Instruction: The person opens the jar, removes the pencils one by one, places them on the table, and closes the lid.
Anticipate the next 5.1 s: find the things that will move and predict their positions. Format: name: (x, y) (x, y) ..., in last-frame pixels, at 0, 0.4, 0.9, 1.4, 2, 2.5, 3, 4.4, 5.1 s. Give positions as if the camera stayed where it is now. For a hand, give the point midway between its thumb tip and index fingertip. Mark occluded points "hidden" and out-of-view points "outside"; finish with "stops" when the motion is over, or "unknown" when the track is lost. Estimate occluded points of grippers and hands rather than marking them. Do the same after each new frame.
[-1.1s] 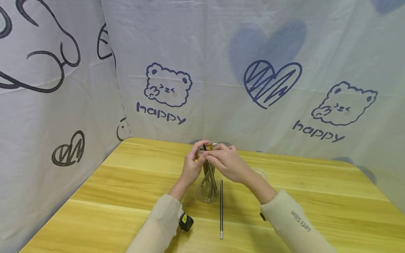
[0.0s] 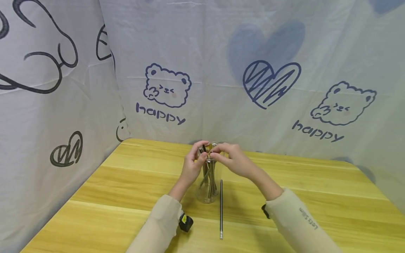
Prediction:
dark blue striped pencil: hidden (211, 169) (213, 163) (214, 160) (218, 154) (227, 144) (236, 134) (252, 134) (243, 151)
right hand: (209, 154) (212, 148) (219, 138) (224, 133) (228, 128) (232, 127) (236, 124) (254, 122) (243, 138)

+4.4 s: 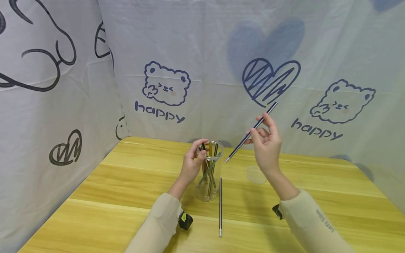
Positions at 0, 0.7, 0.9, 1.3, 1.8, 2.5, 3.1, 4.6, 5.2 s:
dark blue striped pencil: (251, 132) (242, 149) (241, 153) (237, 164) (235, 171) (232, 185) (230, 199) (225, 205) (225, 206)
right hand: (253, 121) (242, 136) (240, 141) (237, 150) (234, 156) (229, 168) (226, 179) (221, 187) (220, 191)

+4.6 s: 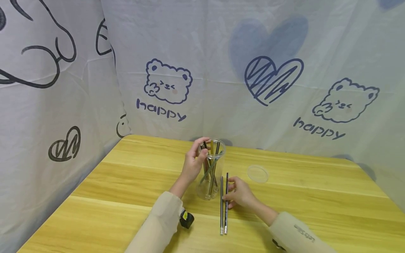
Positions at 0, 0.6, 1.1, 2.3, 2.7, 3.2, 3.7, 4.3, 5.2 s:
right hand: (223, 186) (221, 189) (221, 190) (225, 166) (226, 153) (223, 141) (216, 140) (208, 151) (206, 155)

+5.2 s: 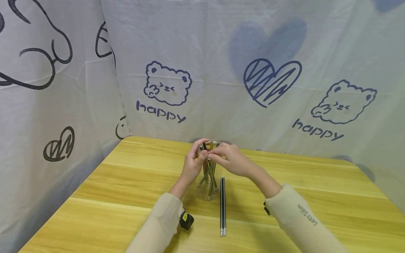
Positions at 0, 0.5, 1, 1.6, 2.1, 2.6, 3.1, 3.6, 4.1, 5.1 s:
red striped pencil: hidden hidden hidden hidden (207, 172) (209, 168) (212, 162) (215, 156) (218, 152) (234, 137)
right hand: (206, 156) (205, 155) (207, 156) (207, 155) (209, 156) (211, 150) (218, 136) (228, 129) (228, 131) (242, 119)

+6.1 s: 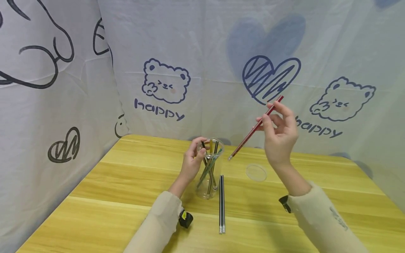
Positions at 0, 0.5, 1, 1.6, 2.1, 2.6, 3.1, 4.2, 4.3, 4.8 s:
red striped pencil: (256, 128) (249, 146) (246, 158) (242, 164) (239, 173) (235, 183) (233, 193) (228, 201) stops
right hand: (263, 110) (253, 126) (248, 135) (244, 141) (240, 150) (235, 160) (231, 168) (225, 177) (225, 178) (224, 181)

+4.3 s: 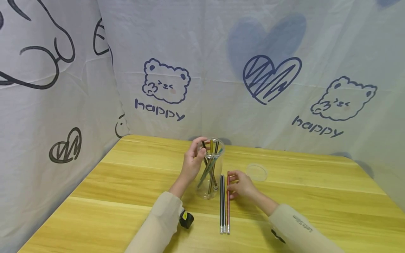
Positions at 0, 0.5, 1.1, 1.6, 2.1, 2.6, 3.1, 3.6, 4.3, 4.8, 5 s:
right hand: (225, 178) (224, 181) (223, 182) (223, 181) (225, 175) (227, 166) (229, 157) (228, 148) (221, 142) (214, 144) (212, 145)

